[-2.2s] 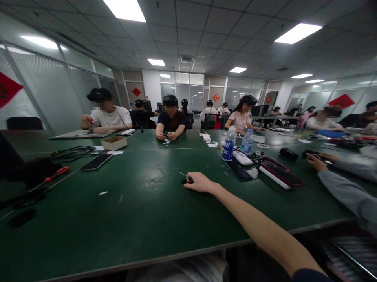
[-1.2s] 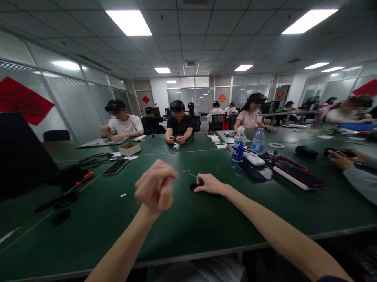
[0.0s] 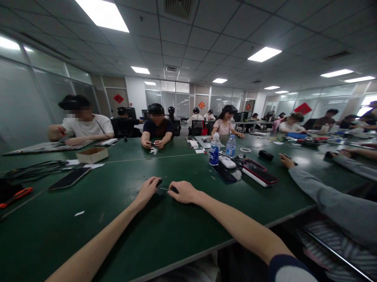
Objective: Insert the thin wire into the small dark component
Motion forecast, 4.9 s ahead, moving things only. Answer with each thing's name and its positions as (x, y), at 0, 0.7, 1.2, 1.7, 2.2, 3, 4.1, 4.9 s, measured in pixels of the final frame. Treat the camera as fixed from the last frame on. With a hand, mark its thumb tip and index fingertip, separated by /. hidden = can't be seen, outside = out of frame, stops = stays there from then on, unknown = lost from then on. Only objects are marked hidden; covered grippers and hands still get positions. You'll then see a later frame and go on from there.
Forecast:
thin metal probe with black handle: (171, 190) (169, 188) (171, 186) (171, 187) (170, 187) (169, 186) (176, 179) (170, 185)
right hand: (169, 193)/(170, 190) (168, 191)/(169, 190) (170, 188)/(171, 187) (169, 188)/(170, 188) (169, 188)/(169, 187) (169, 188)/(169, 187) (176, 180)/(176, 180) (169, 188)/(169, 185)

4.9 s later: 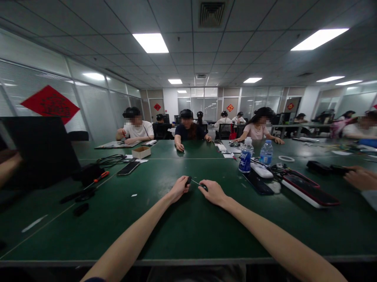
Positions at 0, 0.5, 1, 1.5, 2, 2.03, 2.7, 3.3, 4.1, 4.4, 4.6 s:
thin metal probe with black handle: (201, 185) (201, 186) (201, 188) (201, 187) (201, 187) (201, 187) (208, 182) (201, 185) stops
right hand: (200, 188)/(200, 185) (200, 189)/(200, 187) (200, 191)/(198, 188) (200, 191)/(199, 188) (200, 190)/(199, 188) (200, 190)/(199, 188) (208, 184)/(208, 183) (203, 189)/(200, 186) (201, 189)/(199, 187) (201, 189)/(199, 187) (200, 192)/(197, 183)

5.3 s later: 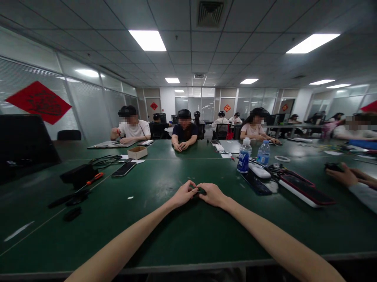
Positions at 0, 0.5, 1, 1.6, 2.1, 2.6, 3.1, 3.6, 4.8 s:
left hand: (198, 188)/(197, 188) (172, 176)/(170, 177) unknown

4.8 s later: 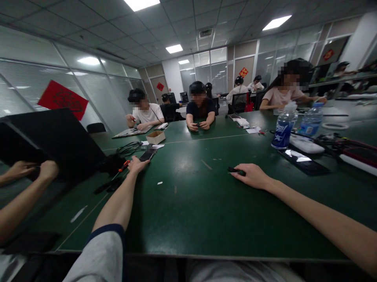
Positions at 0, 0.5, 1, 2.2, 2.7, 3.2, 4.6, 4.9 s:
small black component: (233, 169) (232, 171) (232, 171) (232, 170) (230, 177) (228, 180) (214, 176) (213, 178)
thin metal probe with black handle: (239, 172) (239, 174) (239, 174) (239, 173) (236, 180) (233, 182) (226, 180) (226, 183)
left hand: (149, 160)/(136, 157) (149, 161)/(134, 153) (148, 161)/(137, 150) (150, 161)/(134, 154) (187, 162)/(186, 160) (230, 177)/(232, 179) (213, 166)/(216, 173) (213, 167)/(216, 174)
right hand: (235, 175)/(233, 172) (235, 175)/(233, 172) (235, 175)/(233, 172) (235, 175)/(233, 172) (233, 184)/(231, 178) (231, 189)/(228, 181) (233, 187)/(224, 181) (232, 188)/(223, 181)

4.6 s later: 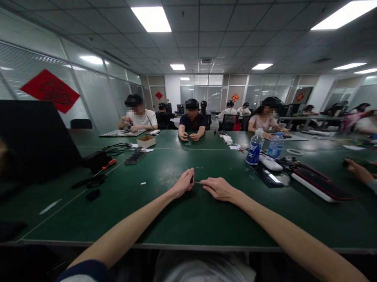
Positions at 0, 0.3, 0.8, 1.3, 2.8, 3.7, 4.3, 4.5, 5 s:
thin metal probe with black handle: (202, 183) (201, 186) (204, 186) (202, 187) (201, 184) (213, 174) (205, 183) stops
left hand: (193, 170)/(195, 177) (193, 171)/(194, 178) (192, 171)/(193, 182) (190, 170)/(192, 177) (189, 168)/(189, 173) (195, 172)/(195, 176) stops
right hand: (206, 189)/(201, 184) (206, 190)/(200, 183) (205, 191)/(200, 185) (204, 191)/(198, 185) (202, 187)/(198, 183) (213, 175)/(210, 174) (206, 187)/(203, 184) stops

